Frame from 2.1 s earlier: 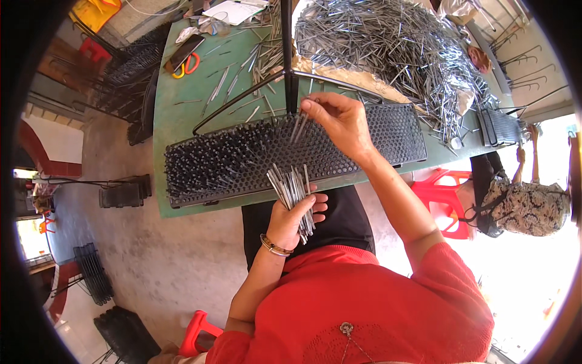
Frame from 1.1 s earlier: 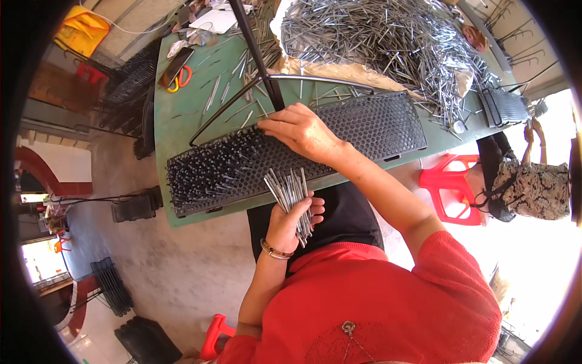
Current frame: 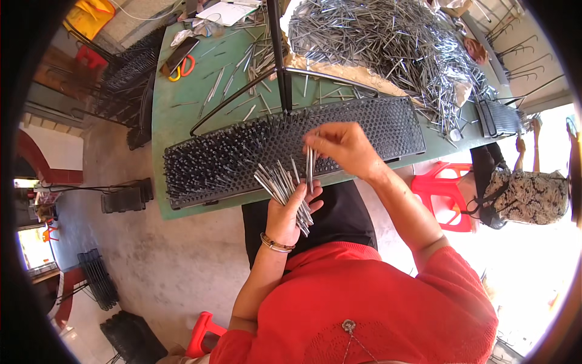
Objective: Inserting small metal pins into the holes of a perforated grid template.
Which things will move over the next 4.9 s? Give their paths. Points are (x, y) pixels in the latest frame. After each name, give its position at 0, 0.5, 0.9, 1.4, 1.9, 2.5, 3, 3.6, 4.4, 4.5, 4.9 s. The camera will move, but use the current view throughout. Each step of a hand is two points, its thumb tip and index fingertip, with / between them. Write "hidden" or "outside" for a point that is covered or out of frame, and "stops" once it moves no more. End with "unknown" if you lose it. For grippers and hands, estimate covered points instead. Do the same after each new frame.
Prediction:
small bunch of metal pins: (310, 164) (293, 121) (286, 119) (300, 113) (292, 119) (288, 120) hidden hidden hidden hidden hidden
small bunch of metal pins: hidden hidden hidden hidden hidden hidden hidden hidden (304, 170) (304, 159) (287, 121)
left hand: (303, 187)/(306, 178) (308, 194)/(309, 186) (309, 195)/(311, 188) (309, 193)/(313, 186) (309, 195)/(312, 187) (310, 195)/(314, 191) (311, 197)/(316, 191) (309, 195)/(313, 187) (302, 192)/(308, 185) stops
right hand: (310, 141)/(307, 143) (301, 105)/(300, 96) (293, 116)/(291, 104) (305, 103)/(308, 94) (303, 107)/(306, 99) (298, 115)/(301, 106) (292, 121)/(290, 107) (297, 115)/(298, 105) (300, 158)/(302, 160) (304, 138)/(303, 139) (288, 108)/(288, 98)

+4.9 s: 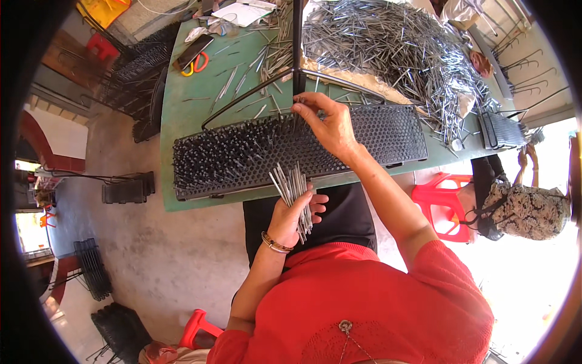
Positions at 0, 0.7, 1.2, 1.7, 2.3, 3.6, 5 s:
small bunch of metal pins: hidden hidden hidden (309, 164) (291, 123) (284, 128) (275, 123)
right hand: (298, 109)/(299, 99) (298, 118)/(298, 105) (303, 125)/(299, 114) (305, 144)/(303, 149) (295, 107)/(297, 101) (287, 113)/(290, 106) (282, 113)/(288, 104)

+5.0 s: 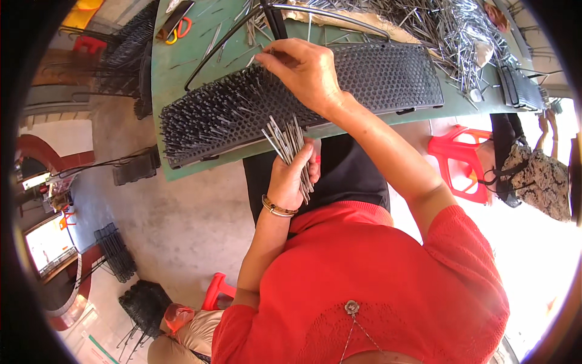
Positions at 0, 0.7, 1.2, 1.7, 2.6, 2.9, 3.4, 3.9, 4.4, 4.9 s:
large bundle of metal pins: (292, 152) (288, 154) (287, 146) (289, 144) (292, 147) (292, 148) (281, 144) (279, 147) (290, 149) (291, 149)
small bunch of metal pins: hidden hidden (294, 125) (287, 64) hidden hidden hidden hidden hidden hidden
small bunch of metal pins: hidden hidden hidden hidden hidden hidden (296, 127) (293, 101) (273, 74) (271, 77)
left hand: (308, 146)/(311, 145) (303, 147)/(309, 141) (301, 141)/(307, 131) (301, 135)/(309, 132) (304, 143)/(312, 137) (305, 143)/(313, 140) (295, 140)/(305, 133) (290, 139)/(300, 133) (301, 144)/(311, 141) (302, 143)/(311, 141)
right hand: (262, 60)/(268, 50) (260, 79)/(257, 69) (286, 113)/(291, 114) (293, 43)/(297, 41) (273, 73)/(267, 61) (278, 75)/(272, 64) (288, 124)/(298, 124) (291, 84)/(294, 76) (273, 63)/(276, 50) (276, 74)/(272, 63)

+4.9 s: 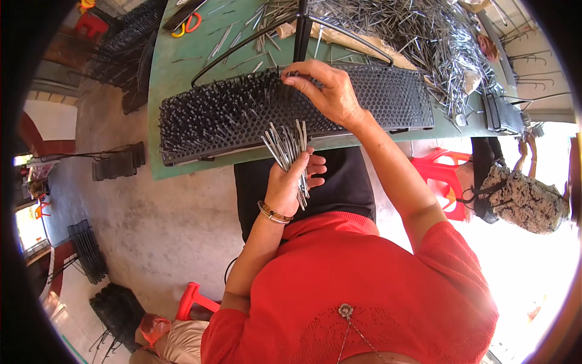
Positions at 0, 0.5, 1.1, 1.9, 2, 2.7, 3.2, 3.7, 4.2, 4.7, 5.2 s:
large bundle of metal pins: (292, 157) (290, 156) (293, 155) (287, 154) (289, 155) (282, 158) (283, 158) (281, 159) (279, 155) (285, 157) (291, 156)
small bunch of metal pins: hidden hidden hidden (298, 132) (301, 131) (283, 88) (285, 88) hidden hidden hidden hidden
small bunch of metal pins: hidden hidden hidden hidden hidden hidden hidden hidden (296, 130) (309, 118) (301, 84)
left hand: (304, 153)/(311, 152) (303, 150)/(309, 148) (306, 152)/(315, 150) (302, 149)/(309, 143) (301, 150)/(310, 145) (296, 151)/(304, 149) (296, 152)/(304, 148) (297, 153)/(303, 146) (294, 147)/(303, 140) (303, 149)/(310, 141) (303, 150)/(312, 147)
right hand: (291, 82)/(289, 71) (286, 87)/(283, 75) (286, 85)/(279, 71) (298, 121)/(297, 119) (300, 118)/(298, 119) (291, 73)/(291, 64) (293, 77)/(299, 66) (279, 97)/(273, 83) (293, 124)/(296, 120) (312, 103)/(309, 106) (312, 72)/(313, 65)

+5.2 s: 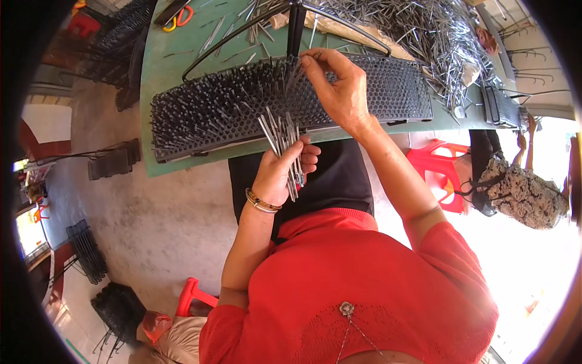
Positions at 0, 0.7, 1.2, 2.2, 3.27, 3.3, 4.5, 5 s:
large bundle of metal pins: (286, 149) (285, 150) (284, 149) (281, 152) (281, 155) (282, 153) (281, 162) (285, 162)
small bunch of metal pins: hidden hidden hidden hidden hidden hidden (300, 120) (279, 81)
left hand: (299, 143)/(307, 140) (298, 146)/(307, 142) (295, 141)/(304, 138) (288, 145)/(300, 140) (292, 149)/(304, 143) (295, 151)/(307, 144) (285, 147)/(296, 149) (291, 145)/(302, 143)
right hand: (306, 63)/(307, 56) (291, 80)/(289, 67) (289, 83)/(285, 67) (273, 63)/(271, 58) (274, 116)/(279, 105) (275, 122)/(282, 114) (298, 104)/(302, 113) (279, 76)/(282, 66)

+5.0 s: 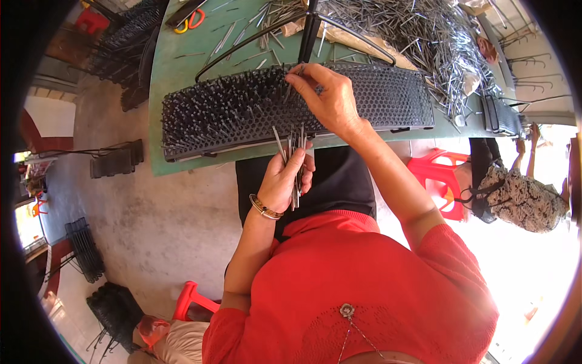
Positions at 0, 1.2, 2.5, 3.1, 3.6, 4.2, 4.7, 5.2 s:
large bundle of metal pins: (294, 165) (304, 173) (287, 203) (287, 179) (295, 171) (291, 170) stops
small bunch of metal pins: hidden hidden hidden hidden (299, 138) (297, 88) (285, 90) hidden
left hand: (300, 149)/(310, 147) (315, 164)/(322, 167) (294, 197)/(303, 191) (295, 174)/(300, 163) (305, 162)/(313, 150) (300, 161)/(307, 152) (298, 158)/(307, 153) (298, 157)/(309, 154)
right hand: (292, 82)/(295, 72) (292, 134)/(293, 139) (273, 98)/(274, 87) (271, 101)/(268, 89) (297, 129)/(297, 133) (302, 74)/(299, 69) (290, 88)/(291, 77) (282, 102)/(276, 86)

